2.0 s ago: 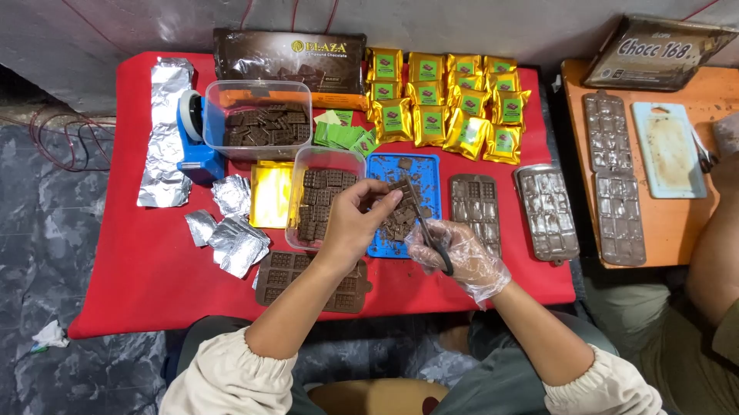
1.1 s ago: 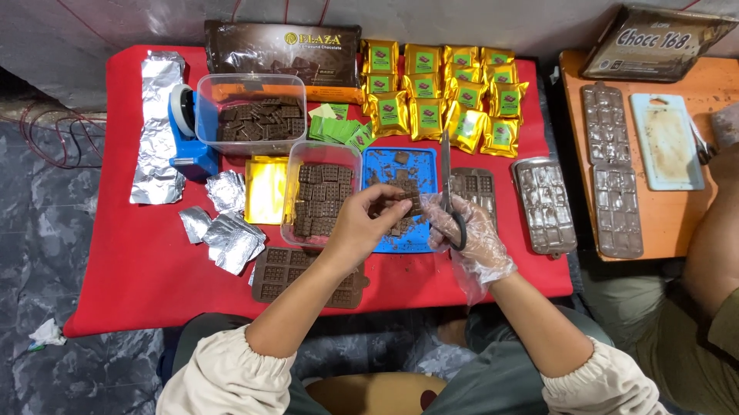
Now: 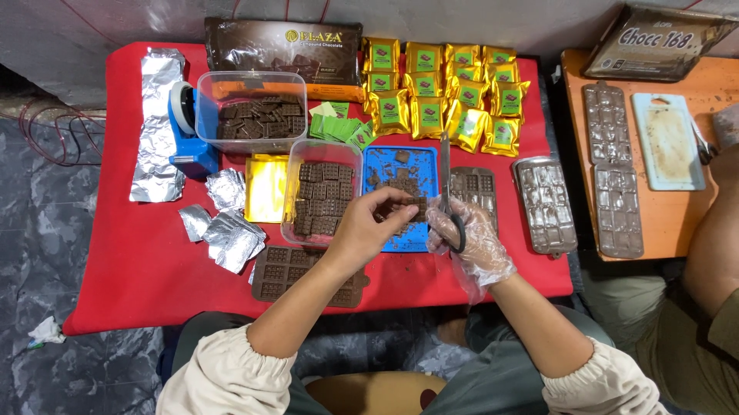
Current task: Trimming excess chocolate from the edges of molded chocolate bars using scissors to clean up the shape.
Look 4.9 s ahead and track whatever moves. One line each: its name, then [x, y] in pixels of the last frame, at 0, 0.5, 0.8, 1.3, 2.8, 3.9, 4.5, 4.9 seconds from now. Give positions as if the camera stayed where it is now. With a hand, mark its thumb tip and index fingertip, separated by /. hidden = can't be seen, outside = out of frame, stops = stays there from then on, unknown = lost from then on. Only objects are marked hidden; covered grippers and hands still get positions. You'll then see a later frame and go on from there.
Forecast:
black-handled scissors: [447, 198] [451, 196] [447, 199] [445, 204] [428, 220] [423, 225] stops
small molded chocolate bar: [415, 207] [416, 212] [413, 212] [402, 191] [398, 186] stops
left hand: [412, 212]/[411, 203] [414, 217]/[414, 202] [411, 222]/[412, 209] [402, 195]/[399, 186] [401, 193]/[396, 186] [393, 190]/[386, 185] stops
right hand: [427, 210]/[431, 210] [428, 207]/[433, 210] [426, 211]/[431, 213] [427, 208]/[426, 214] [410, 242]/[417, 239] [402, 238]/[404, 239] [402, 245]/[407, 242] [403, 246]/[408, 243]

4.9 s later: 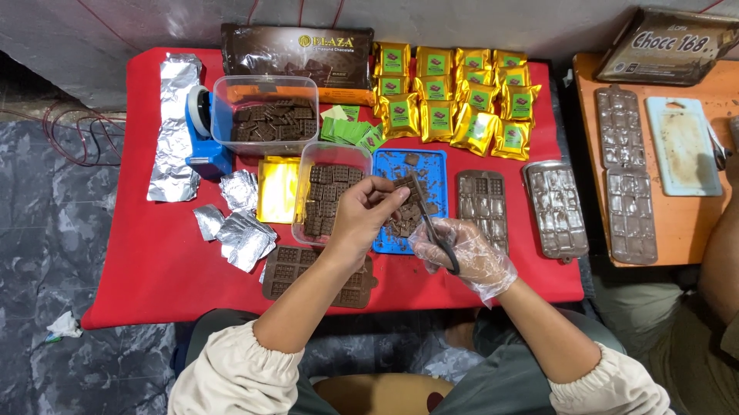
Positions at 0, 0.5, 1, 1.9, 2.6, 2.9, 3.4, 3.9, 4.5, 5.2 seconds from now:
black-handled scissors: [430, 224] [458, 198] [463, 194] [459, 195] [437, 219] [430, 228] [430, 227] [430, 224] [465, 193] [462, 195]
small molded chocolate bar: [406, 188] [423, 207] [428, 217] [422, 206] [406, 184] [410, 186] [409, 188] [410, 188] [427, 211] [428, 204]
left hand: [407, 193]/[397, 192] [423, 213]/[416, 204] [423, 225]/[421, 216] [420, 215]/[414, 202] [397, 187]/[392, 180] [401, 189]/[395, 183] [402, 192]/[396, 188] [402, 192]/[396, 189] [421, 211]/[419, 202] [424, 211]/[420, 200]
right hand: [412, 247]/[416, 244] [436, 211]/[441, 209] [439, 208]/[443, 206] [430, 210]/[434, 206] [412, 228]/[411, 230] [408, 240]/[409, 238] [408, 243]/[410, 238] [409, 243]/[412, 239] [439, 205]/[442, 202] [438, 209]/[438, 206]

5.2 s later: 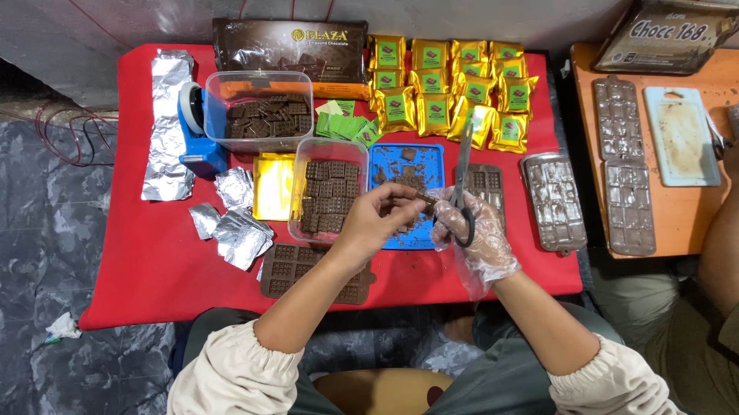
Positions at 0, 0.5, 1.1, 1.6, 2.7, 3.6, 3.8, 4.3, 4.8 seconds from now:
black-handled scissors: [460, 189] [433, 210] [426, 220] [428, 221] [454, 195] [428, 224] [427, 223] [426, 221] [453, 193]
small molded chocolate bar: [425, 199] [401, 177] [401, 177] [405, 181] [422, 211] [401, 184] [401, 182] [400, 183] [421, 211]
left hand: [421, 206]/[417, 195] [400, 185]/[395, 179] [400, 187]/[395, 179] [403, 190]/[396, 184] [413, 215]/[417, 207] [396, 193]/[396, 183] [397, 193]/[396, 183] [395, 192]/[393, 183] [414, 212]/[418, 203]
right hand: [435, 204]/[435, 201] [410, 231]/[414, 224] [407, 238]/[410, 231] [407, 243]/[414, 237] [428, 207]/[432, 207] [408, 240]/[410, 239] [407, 239]/[411, 238] [407, 240]/[414, 242] [432, 205]/[434, 209]

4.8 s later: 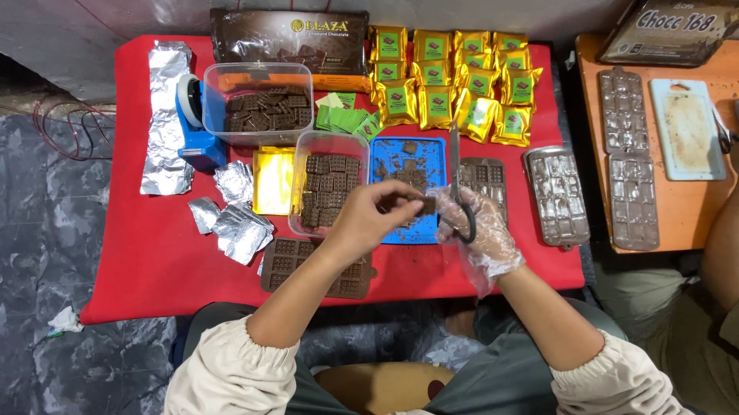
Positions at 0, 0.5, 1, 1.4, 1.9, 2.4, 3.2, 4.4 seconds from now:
black-handled scissors: [456, 187] [457, 186] [455, 187] [439, 201] [432, 220] [432, 219] [431, 217] [457, 189]
small molded chocolate bar: [424, 205] [424, 200] [420, 202] [406, 180] [403, 174] [406, 177] [405, 177] [426, 204]
left hand: [417, 206]/[420, 196] [416, 199]/[419, 191] [425, 212]/[419, 192] [403, 184]/[400, 174] [399, 181]/[397, 171] [400, 184]/[397, 177] [401, 186]/[397, 178] [419, 207]/[420, 199]
right hand: [435, 199]/[436, 203] [436, 201]/[437, 201] [435, 205]/[437, 201] [419, 226]/[423, 219] [416, 236]/[416, 236] [413, 235]/[414, 231] [411, 237]/[418, 234] [436, 203]/[436, 202]

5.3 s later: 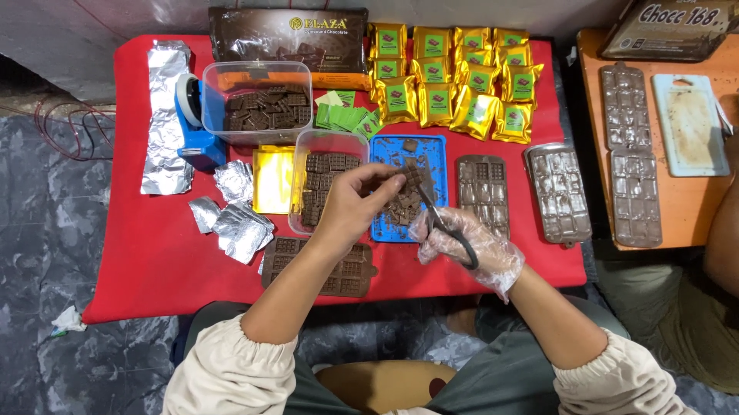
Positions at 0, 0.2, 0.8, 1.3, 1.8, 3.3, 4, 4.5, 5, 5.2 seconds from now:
black-handled scissors: [438, 220] [441, 221] [440, 217] [455, 187] [455, 184] [430, 217] [442, 206] [460, 186] [454, 186] [452, 184]
small molded chocolate bar: [409, 176] [412, 180] [412, 179] [418, 189] [420, 199] [403, 178] [402, 177] [424, 203] [404, 189] [410, 192]
left hand: [402, 182]/[402, 174] [405, 186]/[405, 178] [406, 185]/[404, 178] [414, 196]/[413, 187] [421, 210]/[418, 194] [403, 187]/[394, 180] [406, 186]/[399, 177] [421, 214]/[417, 204] [408, 193]/[402, 184] [413, 196]/[407, 186]
right hand: [427, 235]/[419, 235] [430, 236]/[424, 236] [421, 236]/[423, 233] [434, 201]/[437, 194] [432, 199]/[435, 190] [416, 239]/[418, 236] [420, 227]/[426, 226] [437, 205]/[442, 201] [432, 201]/[433, 195] [427, 199]/[428, 192]

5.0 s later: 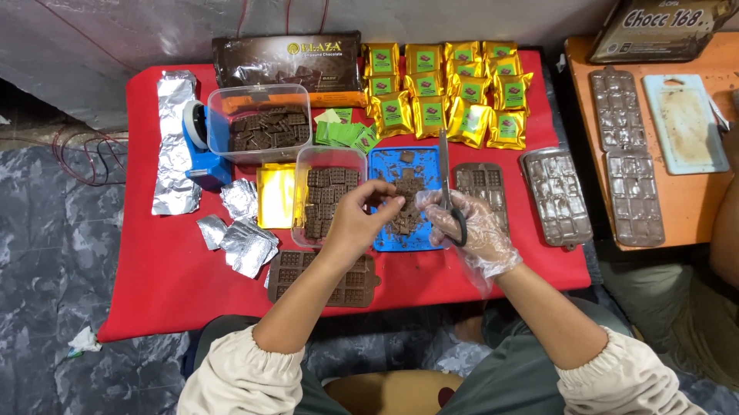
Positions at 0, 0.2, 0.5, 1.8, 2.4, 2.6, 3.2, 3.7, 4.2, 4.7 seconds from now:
black-handled scissors: [447, 193] [445, 191] [444, 186] [426, 224] [425, 223] [423, 223] [435, 208] [446, 200] [424, 230] [423, 227]
small molded chocolate bar: [400, 198] [405, 201] [413, 204] [401, 185] [399, 187] [397, 188] [403, 196] [412, 202] [390, 184] [395, 187]
left hand: [403, 202]/[397, 193] [408, 204]/[402, 195] [408, 210]/[409, 200] [392, 189]/[390, 187] [393, 192]/[389, 191] [393, 193]/[388, 191] [403, 200]/[399, 191] [413, 208]/[407, 200] [393, 189]/[391, 186] [394, 192]/[388, 193]
right hand: [426, 209]/[428, 203] [422, 206]/[423, 200] [425, 203]/[428, 196] [415, 245]/[412, 243] [411, 245]/[414, 245] [409, 244]/[412, 246] [415, 228]/[422, 224] [425, 215]/[427, 212] [418, 244]/[407, 249] [413, 250]/[407, 247]

